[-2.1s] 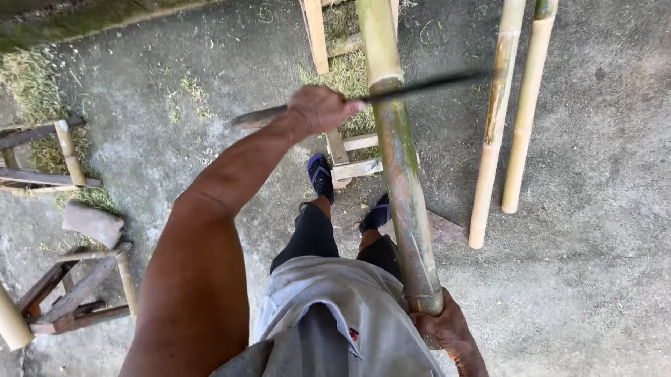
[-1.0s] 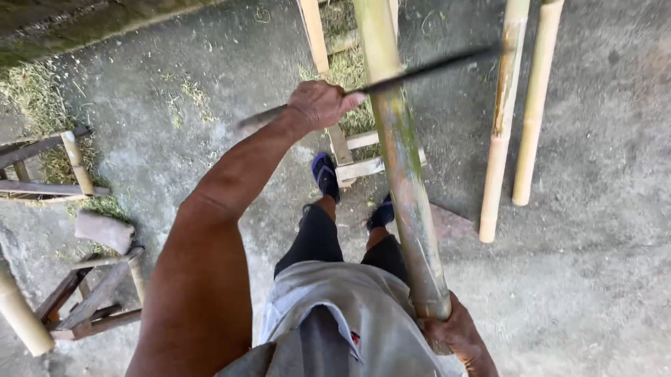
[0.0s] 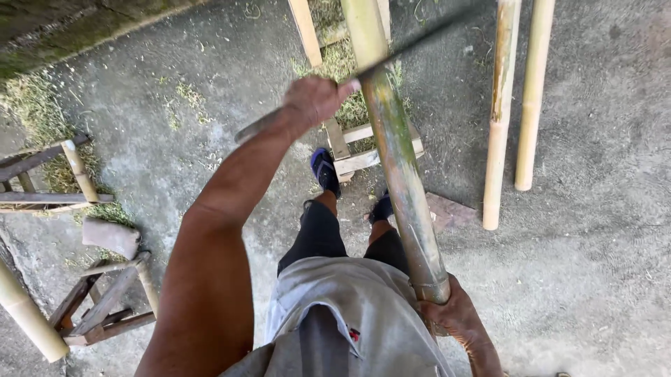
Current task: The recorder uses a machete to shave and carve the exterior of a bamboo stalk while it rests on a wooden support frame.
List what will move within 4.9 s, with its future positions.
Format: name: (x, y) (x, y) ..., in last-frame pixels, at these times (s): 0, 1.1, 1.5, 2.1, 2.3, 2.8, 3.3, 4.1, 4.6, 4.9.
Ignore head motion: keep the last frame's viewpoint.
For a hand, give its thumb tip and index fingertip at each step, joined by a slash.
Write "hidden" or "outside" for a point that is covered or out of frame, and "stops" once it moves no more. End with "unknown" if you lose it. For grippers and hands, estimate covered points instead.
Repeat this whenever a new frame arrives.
long black machete: (365, 74) (361, 82) (380, 102) (381, 72) (374, 116) (370, 72) (369, 78) (375, 79) (403, 85) (400, 76)
thick green bamboo stalk: (399, 157) (395, 156) (395, 155) (426, 164) (422, 157) (406, 178) (404, 174) (404, 175) (403, 186) (402, 182)
left hand: (357, 91)/(325, 112) (357, 101)/(326, 116) (367, 119)/(337, 131) (350, 113)/(339, 134) (358, 133)/(337, 150) (355, 91)/(322, 113) (356, 95)/(333, 115) (355, 101)/(335, 118) (371, 105)/(345, 121) (369, 98)/(343, 112)
right hand: (419, 306)/(429, 278) (408, 297)/(442, 274) (412, 296)/(444, 269) (484, 315)/(443, 299) (478, 302)/(453, 289) (430, 349)/(432, 310) (432, 345)/(432, 305) (432, 341)/(413, 313) (428, 338)/(416, 302) (429, 336)/(411, 313)

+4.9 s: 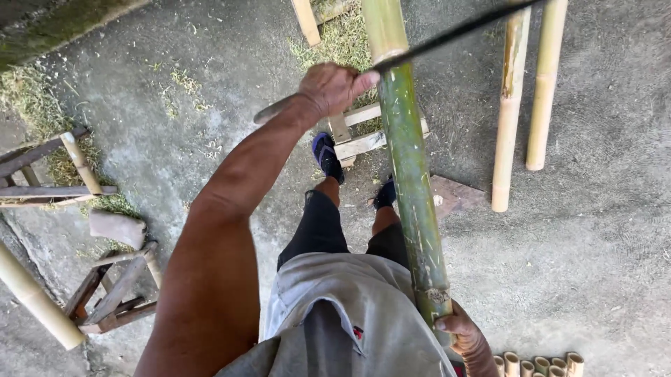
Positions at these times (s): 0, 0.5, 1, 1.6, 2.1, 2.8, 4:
long black machete: (405, 57) (373, 40) (401, 55) (367, 37) (389, 66) (358, 25) (393, 82)
left hand: (372, 84)/(345, 98) (361, 60)/(338, 80) (369, 78)/(343, 93) (357, 58)/(332, 81) (365, 86)/(338, 93) (352, 42)/(327, 70) (372, 106)/(343, 111)
right hand: (439, 323)/(421, 300) (432, 324)/(417, 298) (431, 316)/(420, 287) (428, 319)/(419, 290) (423, 311)/(422, 280) (421, 308)/(425, 272) (432, 343)/(427, 324)

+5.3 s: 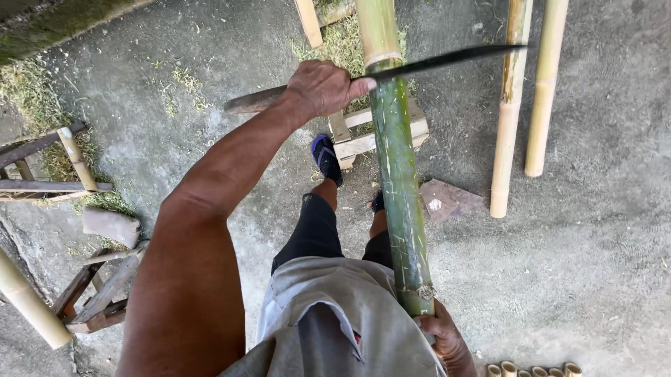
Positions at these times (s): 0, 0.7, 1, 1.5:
long black machete: (380, 76) (382, 79) (395, 75) (400, 74)
thick green bamboo stalk: (398, 168) (396, 167) (398, 169) (412, 172)
left hand: (369, 92)/(332, 99) (373, 91)/(336, 102) (372, 92)/(343, 106) (375, 99)/(348, 110)
right hand: (419, 323)/(403, 298) (415, 321)/(402, 299) (424, 323)/(412, 304) (447, 327)/(413, 295)

